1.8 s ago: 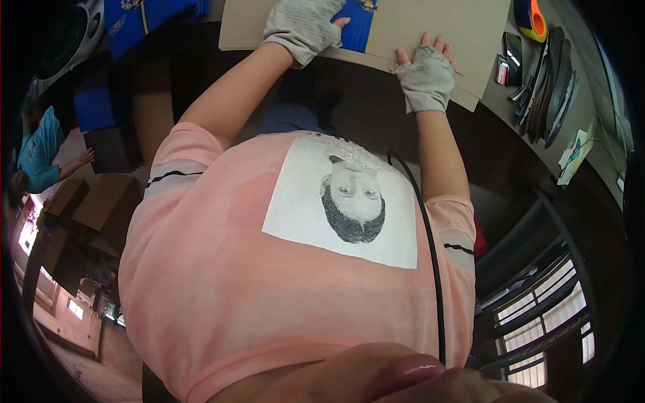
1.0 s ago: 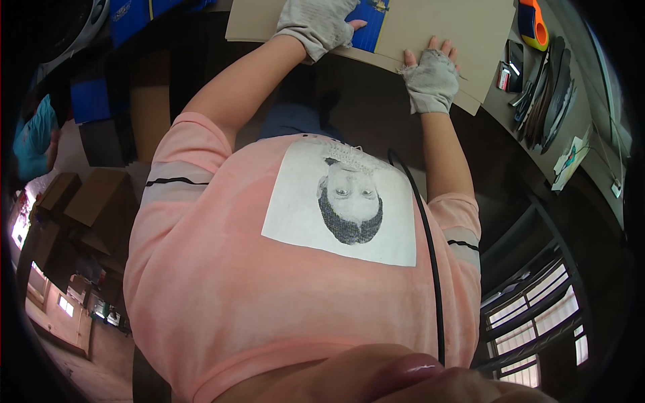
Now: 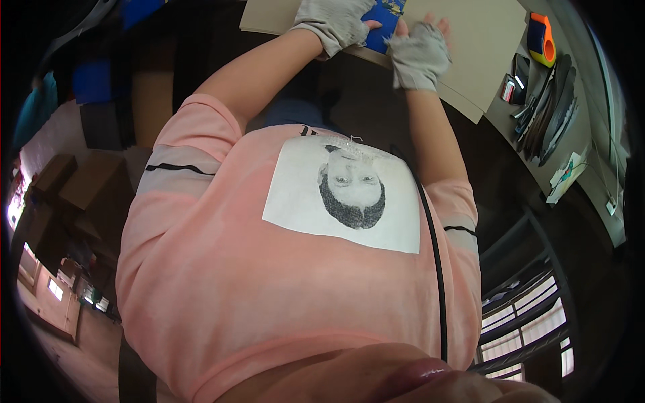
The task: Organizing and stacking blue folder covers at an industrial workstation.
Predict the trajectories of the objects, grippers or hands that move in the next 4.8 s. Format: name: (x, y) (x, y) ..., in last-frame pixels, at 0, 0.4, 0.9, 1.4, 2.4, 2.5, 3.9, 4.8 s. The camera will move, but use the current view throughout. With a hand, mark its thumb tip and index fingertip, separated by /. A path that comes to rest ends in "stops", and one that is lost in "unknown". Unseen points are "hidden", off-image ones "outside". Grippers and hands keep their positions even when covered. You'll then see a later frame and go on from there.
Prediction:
blue folder cover with beige inside: (397, 20) (407, 5) outside outside outside outside (381, 11) (373, 11)
left hand: (378, 22)/outside outside outside unknown
right hand: (398, 26)/(431, 15) (389, 15)/(417, 4) (383, 19)/(415, 5) (381, 29)/(409, 15) (383, 16)/(412, 3) (384, 16)/(413, 4) (492, 62)/(500, 56) (377, 14)/outside

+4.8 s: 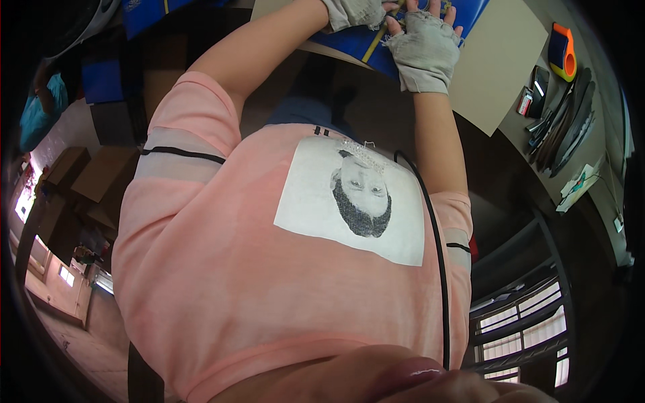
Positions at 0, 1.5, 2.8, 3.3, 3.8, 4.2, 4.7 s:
blue folder cover with beige inside: (388, 20) (414, 7) (409, 2) (414, 18) outside outside (410, 24)
left hand: (398, 4)/outside (398, 7)/outside (395, 6)/outside (390, 8)/outside (386, 5)/outside (384, 13)/outside (399, 5)/outside
right hand: (392, 23)/outside (419, 23)/(449, 7) outside (371, 118)/(388, 80) outside unknown

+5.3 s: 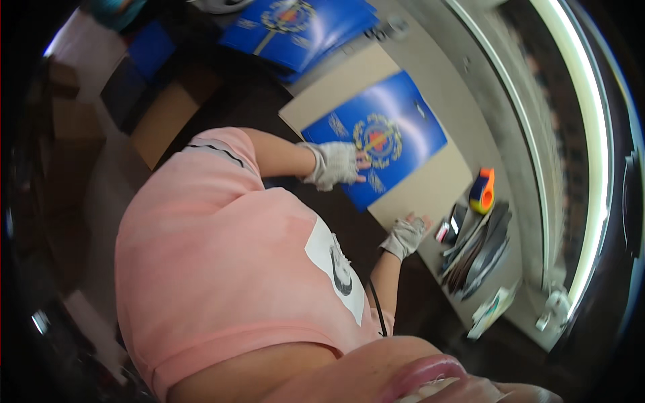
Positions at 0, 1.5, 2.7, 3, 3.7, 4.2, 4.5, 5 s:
blue folder cover with beige inside: (377, 141) (277, 58) stops
blue folder cover with beige inside: (423, 191) (383, 131) (383, 148) (381, 151) (371, 160) (365, 171) stops
left hand: (331, 185)/(362, 176) (319, 104)/(325, 78) (386, 134)/(396, 118) (385, 133)/(393, 114) (348, 142)/(361, 124) (346, 153)/(364, 128) (346, 160)/(365, 137) (345, 160)/(365, 138)
right hand: (410, 213)/(423, 214) (412, 191)/(427, 198) (392, 169)/(403, 171) (369, 149)/(372, 161) (375, 146)/(374, 152) stops

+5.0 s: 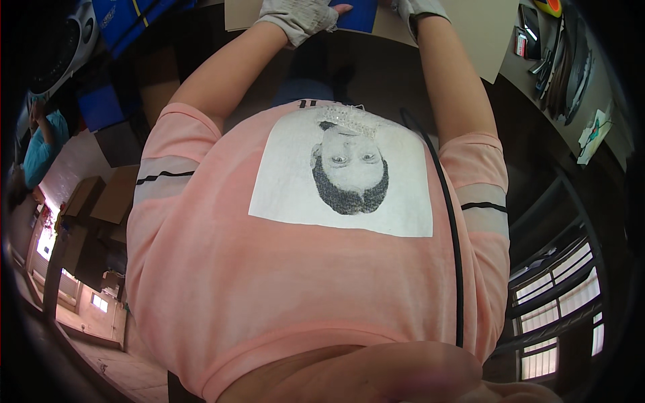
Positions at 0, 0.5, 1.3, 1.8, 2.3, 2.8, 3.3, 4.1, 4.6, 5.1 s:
blue folder cover with beige inside: (381, 12) (379, 12) outside outside outside outside outside outside outside outside
left hand: (345, 8)/outside (344, 7)/outside outside unknown
right hand: outside outside outside outside outside outside (476, 36)/(500, 49) (456, 7)/outside outside outside

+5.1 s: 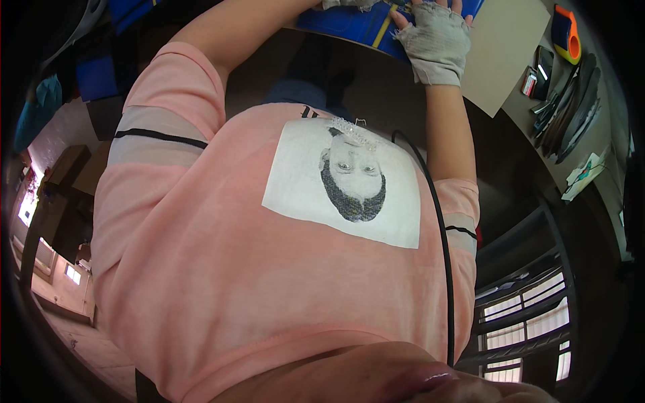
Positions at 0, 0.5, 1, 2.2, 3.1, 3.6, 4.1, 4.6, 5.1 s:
blue folder cover with beige inside: (391, 12) (391, 13) outside outside (399, 0) outside outside outside outside
left hand: outside outside outside outside outside outside outside outside (373, 50)/(400, 24)
right hand: (398, 15)/outside (426, 9)/outside (419, 11)/outside outside (378, 90)/(401, 53) outside unknown

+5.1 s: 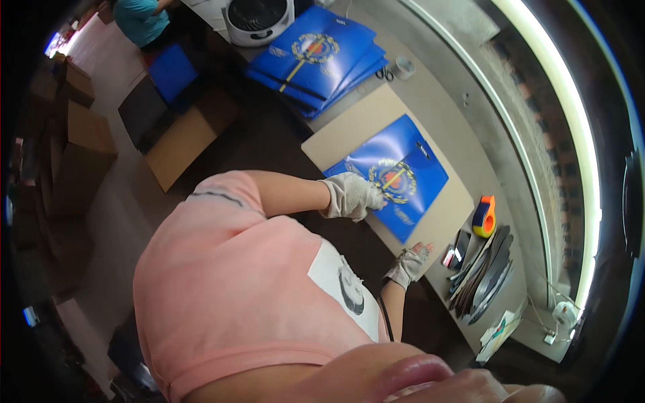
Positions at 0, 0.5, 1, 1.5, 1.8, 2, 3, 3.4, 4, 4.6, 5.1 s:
blue folder cover with beige inside: (392, 180) (356, 29) (317, 57) (317, 57) (317, 57) (317, 57) (317, 57) (317, 57) hidden hidden hidden
blue folder cover with beige inside: (355, 131) (355, 131) (355, 131) (403, 178) (422, 180) (434, 164) (467, 160) (458, 164) (425, 160) (415, 152) (412, 164)
left hand: (359, 213)/(381, 202) (331, 56)/(343, 41) (324, 129)/(334, 100) (320, 152)/(315, 149) (327, 141)/(326, 141) (335, 133)/(327, 113) (397, 126)/(406, 110) (411, 114)/(417, 95) (421, 150)/(418, 140) (414, 140)/(412, 131) (379, 179)/(392, 162)
right hand: (418, 243)/(431, 244) (406, 196)/(420, 198) (415, 187)/(430, 191) (422, 193)/(436, 197) (428, 206)/(441, 210) (432, 208)/(444, 214) (415, 186)/(433, 182) (417, 188)/(432, 182) (416, 186)/(422, 177) (397, 170)/(402, 178) (399, 169)/(399, 177)

